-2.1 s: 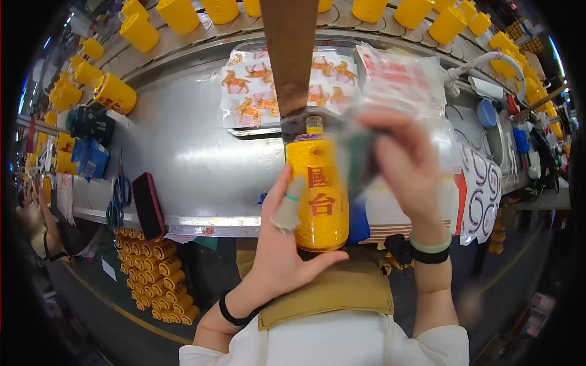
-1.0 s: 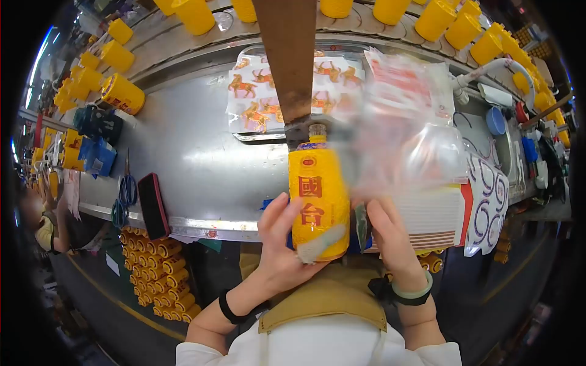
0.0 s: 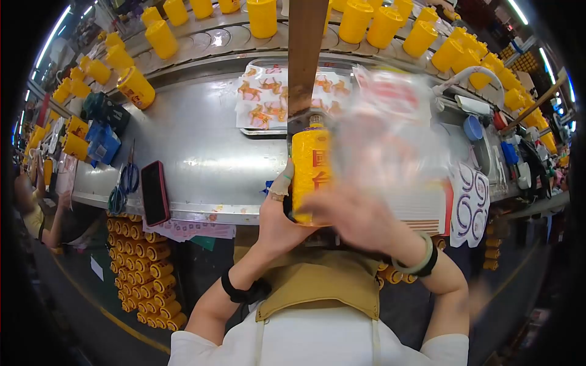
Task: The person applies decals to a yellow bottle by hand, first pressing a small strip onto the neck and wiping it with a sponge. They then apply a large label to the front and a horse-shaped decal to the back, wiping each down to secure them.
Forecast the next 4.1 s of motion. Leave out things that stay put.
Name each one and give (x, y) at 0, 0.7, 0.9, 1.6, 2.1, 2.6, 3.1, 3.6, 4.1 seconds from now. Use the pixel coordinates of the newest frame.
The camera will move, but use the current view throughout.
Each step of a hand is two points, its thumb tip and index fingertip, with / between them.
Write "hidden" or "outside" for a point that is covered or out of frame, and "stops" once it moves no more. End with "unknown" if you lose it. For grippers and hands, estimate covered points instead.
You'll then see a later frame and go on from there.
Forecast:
dark green sponge squeegee: (349, 155) (366, 162) (363, 163) (340, 163) (323, 164) (381, 155) hidden hidden hidden
left hand: (328, 216)/(293, 162) (313, 178)/(295, 145) (313, 176)/(300, 151) (299, 178)/(302, 166) (266, 165)/(293, 158) (259, 162)/(286, 152) (271, 159)/(291, 147) unknown
right hand: (322, 213)/(311, 207) (364, 157)/(370, 137) (360, 162)/(365, 143) (349, 161)/(340, 146) (334, 189)/(322, 182) (389, 143)/(377, 134) (425, 168)/(425, 159) (420, 163)/(415, 151) (433, 139)/(434, 128)

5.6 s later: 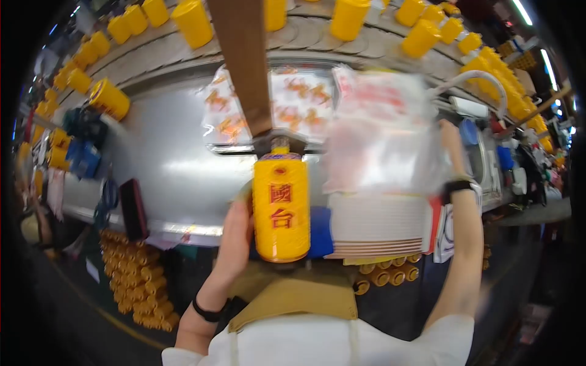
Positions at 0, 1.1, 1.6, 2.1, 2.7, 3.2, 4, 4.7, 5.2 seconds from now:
dark green sponge squeegee: hidden (326, 244) (324, 238) (323, 237) (324, 237) (321, 237) (321, 237) (317, 237) (296, 260)
left hand: (238, 200)/(257, 183) (279, 254)/(252, 193) (285, 256)/(253, 197) stops
right hand: (432, 126)/(437, 125) (297, 246)/(311, 233) (292, 234)/(308, 228) (289, 233)/(307, 227) (292, 232)/(308, 227) (287, 237)/(307, 227) (288, 235)/(307, 226) (317, 225)/(323, 204) (301, 239)/(282, 216)

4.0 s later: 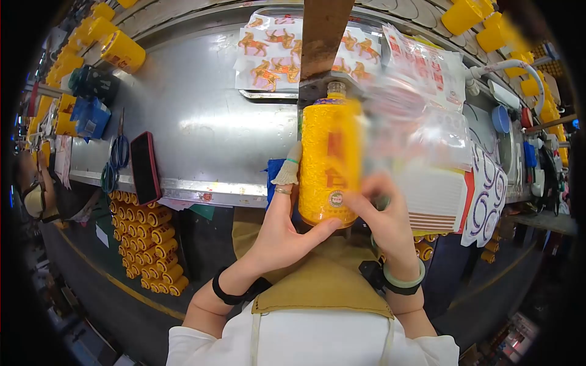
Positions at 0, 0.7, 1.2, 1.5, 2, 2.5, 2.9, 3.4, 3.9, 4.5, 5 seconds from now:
yellow bottle with red characters: (331, 162) (331, 162) (331, 162) (334, 162) (335, 163) (330, 159) (339, 165) (336, 161) (363, 174) (331, 161) (348, 166)
dark green sponge squeegee: (378, 202) (375, 202) (351, 228) (335, 245) (357, 233) (359, 246) (372, 234) (381, 240) (371, 235) (382, 216) (382, 208)
small round emblem decal: (336, 199) (337, 200) (337, 199) (337, 199) (334, 199) (329, 187) (337, 191) (335, 189) (359, 201) (319, 189) (337, 197)
left hand: (337, 222)/(303, 151) (334, 220)/(306, 155) (338, 221)/(304, 153) (325, 212)/(305, 150) (339, 231)/(311, 163) (316, 209)/(297, 161) (328, 215)/(307, 163) (327, 215)/(302, 164) (346, 225)/(351, 219) (306, 213)/(300, 195) (312, 211)/(297, 192)
right hand: (341, 197)/(362, 189) (376, 188)/(384, 164) (369, 203)/(354, 172) (356, 251)/(353, 245) (368, 223)/(370, 211) (361, 239)/(369, 226) (377, 221)/(385, 212) (384, 230)/(392, 220) (379, 220)/(381, 212) (396, 201)/(389, 190) (362, 213)/(370, 196)

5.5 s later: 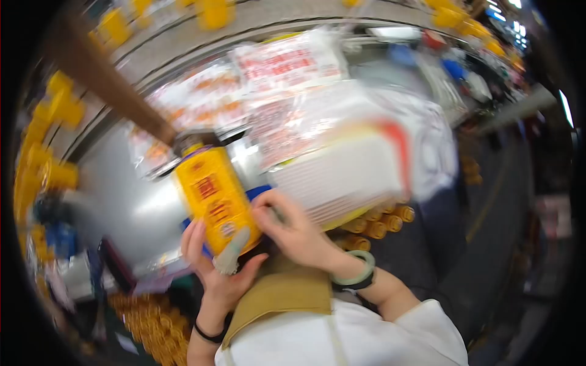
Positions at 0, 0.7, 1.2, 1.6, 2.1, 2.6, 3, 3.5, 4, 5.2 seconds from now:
dark green sponge squeegee: (275, 215) (270, 225) (270, 224) (274, 220) (274, 224) (279, 220) (276, 222) (265, 236) (263, 259) (198, 200)
small round emblem decal: (228, 230) (233, 228) (233, 229) (235, 228) (229, 232) (228, 231) (217, 235) (222, 234) (244, 223) (233, 228)
left hand: (263, 257)/(230, 228) (220, 248)/(195, 212) (219, 247)/(192, 208) (235, 256)/(236, 253) (230, 252)/(220, 252) (233, 255)/(234, 251) (229, 249)/(229, 248) (223, 251)/(206, 242) (237, 249)/(192, 224) (230, 250)/(190, 227)
right hand: (256, 214)/(258, 211) (242, 233)/(254, 220) (241, 234)/(253, 220) (249, 223)/(254, 218) (248, 231)/(254, 219) (254, 217)/(256, 218) (253, 220)/(254, 220) (267, 220)/(261, 204) (259, 250)/(258, 239) (217, 202)/(192, 191)

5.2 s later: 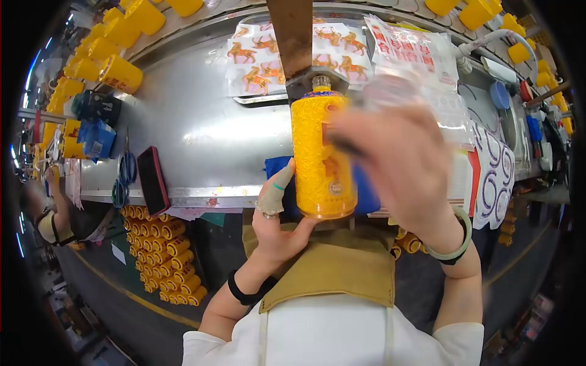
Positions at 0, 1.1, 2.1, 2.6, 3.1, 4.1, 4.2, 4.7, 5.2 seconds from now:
dark green sponge squeegee: (347, 145) (331, 243) (414, 124) (408, 171) (405, 185) (391, 191) stops
left hand: (317, 210)/(289, 169) (316, 213)/(280, 159) (327, 209)/(307, 162) (265, 119)/(243, 81) (279, 74)/(279, 69) (276, 70)/(277, 61) (273, 73)/(276, 65) (270, 67)/(266, 57) (273, 68)/(281, 55)
right hand: (363, 155)/(351, 131) (347, 254)/(332, 259) (424, 114)/(421, 95) (385, 163)/(388, 157) (382, 175)/(385, 167) (368, 183)/(370, 176) (369, 184)/(371, 178) (365, 191)/(368, 180) (364, 186)/(369, 176)

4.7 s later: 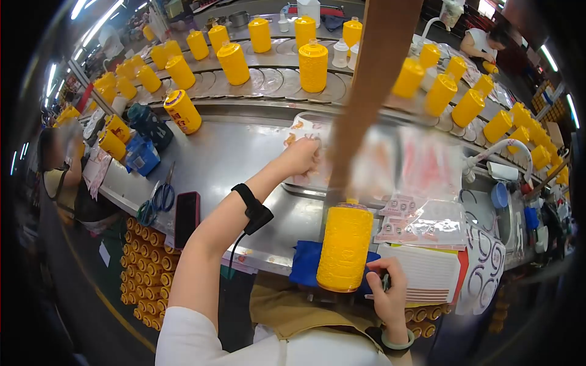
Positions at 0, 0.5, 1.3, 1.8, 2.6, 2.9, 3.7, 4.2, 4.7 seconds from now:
dark green sponge squeegee: (385, 281) (386, 279) (373, 290) (380, 253) (381, 246) (383, 245) stops
horse-shaped decal: hidden hidden (339, 222) (347, 243) (347, 236) (348, 238) stops
left hand: (314, 163)/(313, 154) (315, 163)/(324, 154) (315, 217)/(320, 212) (336, 242)/(329, 229) (333, 232)/(326, 206) (336, 237)/(331, 210) (337, 241)/(331, 210) (337, 240)/(330, 210) (344, 256)/(330, 216)
right hand: (369, 275)/(373, 268) (369, 272)/(373, 265) (347, 288)/(353, 269) (354, 252)/(371, 221) (357, 239)/(366, 211) (359, 242)/(371, 213) stops

